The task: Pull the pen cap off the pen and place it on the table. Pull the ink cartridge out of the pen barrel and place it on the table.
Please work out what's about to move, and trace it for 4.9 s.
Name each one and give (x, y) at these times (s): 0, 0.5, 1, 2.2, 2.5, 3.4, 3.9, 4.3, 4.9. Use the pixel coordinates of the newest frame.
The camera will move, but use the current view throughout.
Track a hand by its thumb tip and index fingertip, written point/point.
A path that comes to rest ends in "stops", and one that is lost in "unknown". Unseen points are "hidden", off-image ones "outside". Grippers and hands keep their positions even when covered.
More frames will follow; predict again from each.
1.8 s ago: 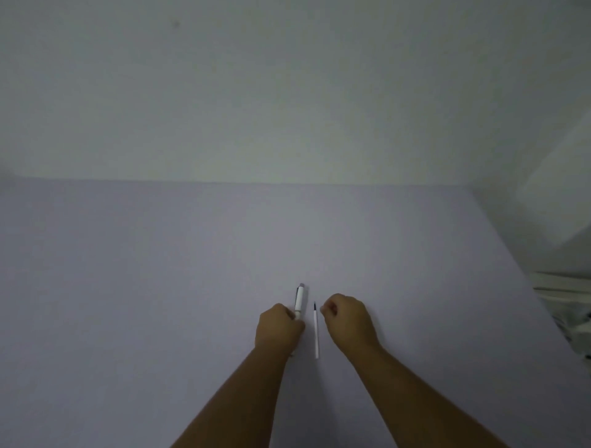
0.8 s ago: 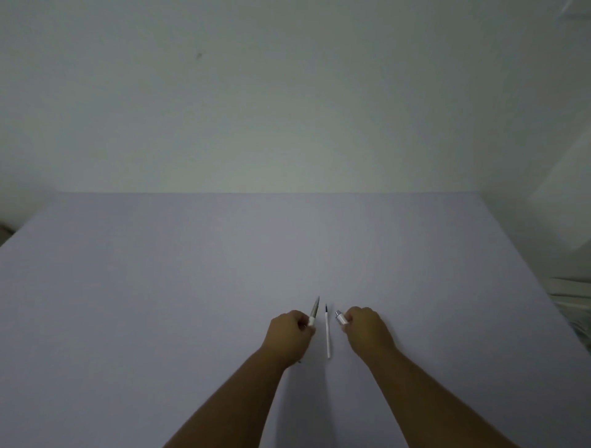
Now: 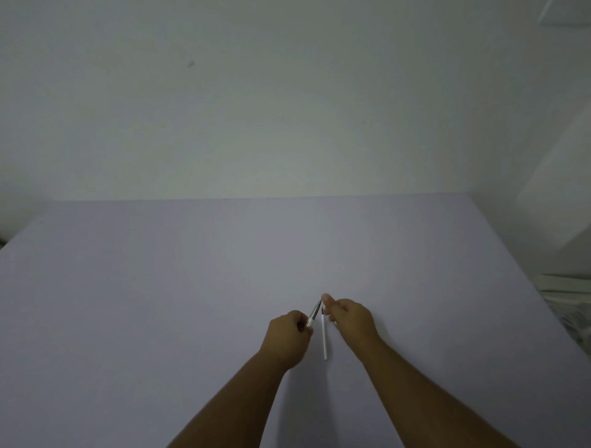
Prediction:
white pen barrel: (308, 324) (314, 321) (315, 318) (315, 315) (314, 315) (313, 312) (310, 318) (311, 324) (317, 319)
silver pen tip section: (316, 309) (325, 305) (326, 303) (327, 301) (326, 301) (329, 289) (353, 309) (353, 320) (355, 325)
left hand: (309, 321)/(307, 320) (310, 317)/(314, 320) (311, 314)/(313, 316) (311, 311)/(313, 311) (311, 310)/(313, 311) (311, 313)/(320, 304) (309, 322)/(319, 316) (311, 329)/(320, 322) (317, 323)/(325, 316)
right hand: (322, 297)/(327, 319) (317, 300)/(318, 311) (322, 305)/(319, 305) (320, 299)/(321, 303) (320, 298)/(320, 301) (327, 293)/(324, 283) (359, 314)/(353, 310) (357, 322)/(353, 317) (352, 312)/(345, 304)

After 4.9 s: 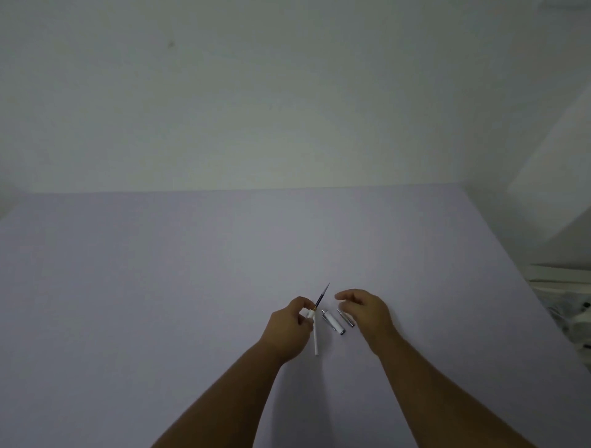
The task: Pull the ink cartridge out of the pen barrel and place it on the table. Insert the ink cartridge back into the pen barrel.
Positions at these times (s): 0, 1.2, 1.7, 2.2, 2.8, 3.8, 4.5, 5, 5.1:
white pen barrel: (307, 315) (305, 322) (296, 320) (284, 332) (298, 326) (305, 315) (298, 312) (302, 315) (303, 316)
silver pen tip section: (347, 319) (347, 319) (347, 319) (347, 319) (347, 319) (347, 319) (338, 303) (325, 281) (330, 279)
clear ink cartridge with dark tip: (320, 297) (364, 335) (361, 337) stops
white ink cartridge: (315, 333) (315, 333) (315, 333) (309, 318) (316, 303) (312, 302) (305, 301) (310, 304) (310, 307)
left hand: (307, 318)/(315, 311) (307, 321)/(307, 317) (297, 319)/(296, 316) (285, 331)/(282, 329) (301, 325)/(299, 326) (308, 313)/(313, 304) (301, 314)/(307, 307) (306, 314)/(310, 306) (305, 316)/(311, 308)
right hand: (343, 307)/(335, 299) (357, 314)/(365, 322) (322, 307)/(325, 311) (310, 319)/(312, 321) (318, 301)/(315, 304) (351, 303)/(347, 306) (338, 289)/(337, 299) (333, 273)/(330, 273) (338, 271)/(335, 271)

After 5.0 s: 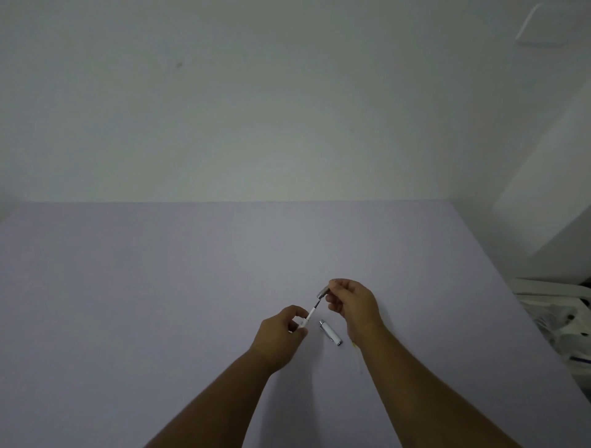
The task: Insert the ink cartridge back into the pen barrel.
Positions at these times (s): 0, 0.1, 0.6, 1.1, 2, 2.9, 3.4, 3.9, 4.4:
white pen barrel: (301, 325) (302, 326) (306, 325) (309, 321) (310, 322) (311, 324) (317, 322) stops
silver pen tip section: (323, 292) (328, 290) (320, 305) (317, 311) (322, 308) (323, 309) (329, 309) stops
left hand: (305, 324)/(309, 317) (304, 326)/(309, 319) (309, 326)/(310, 319) (311, 324)/(309, 322) (311, 325)/(309, 323) (312, 325)/(310, 320) stops
right hand: (331, 284)/(328, 284) (336, 282)/(333, 282) (326, 297)/(323, 294) (317, 299)/(318, 304) (313, 305)/(313, 307) (315, 309)/(314, 311) (319, 303)/(327, 312) (317, 303)/(327, 316) (320, 306)/(321, 312)

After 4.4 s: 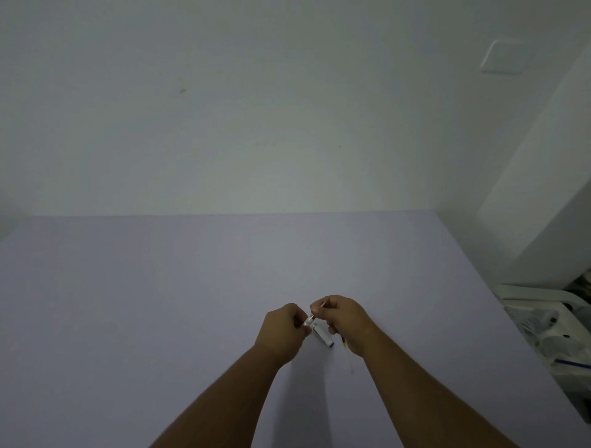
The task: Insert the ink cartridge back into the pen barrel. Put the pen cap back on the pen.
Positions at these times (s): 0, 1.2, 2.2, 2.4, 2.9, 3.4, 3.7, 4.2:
white pen barrel: (307, 322) (289, 344) (299, 343) (299, 345) (303, 344) (303, 355) stops
white pen cap: (323, 336) (317, 329) (307, 302) (307, 304) (310, 305) (302, 320) stops
silver pen tip section: (319, 309) (292, 313) hidden hidden hidden hidden hidden hidden
clear ink cartridge with dark tip: (346, 348) hidden hidden hidden hidden (338, 337) (328, 337) (326, 338)
left hand: (308, 323)/(304, 322) (293, 336)/(298, 330) (305, 334)/(308, 329) (306, 334)/(308, 330) (308, 331)/(310, 327) (307, 342)/(301, 337) stops
right hand: (310, 306)/(312, 311) (321, 325)/(327, 328) (302, 302)/(302, 303) (304, 303)/(302, 307) (318, 299)/(316, 300) (342, 338)/(341, 336) (332, 334)/(331, 334) (326, 334)/(327, 334)

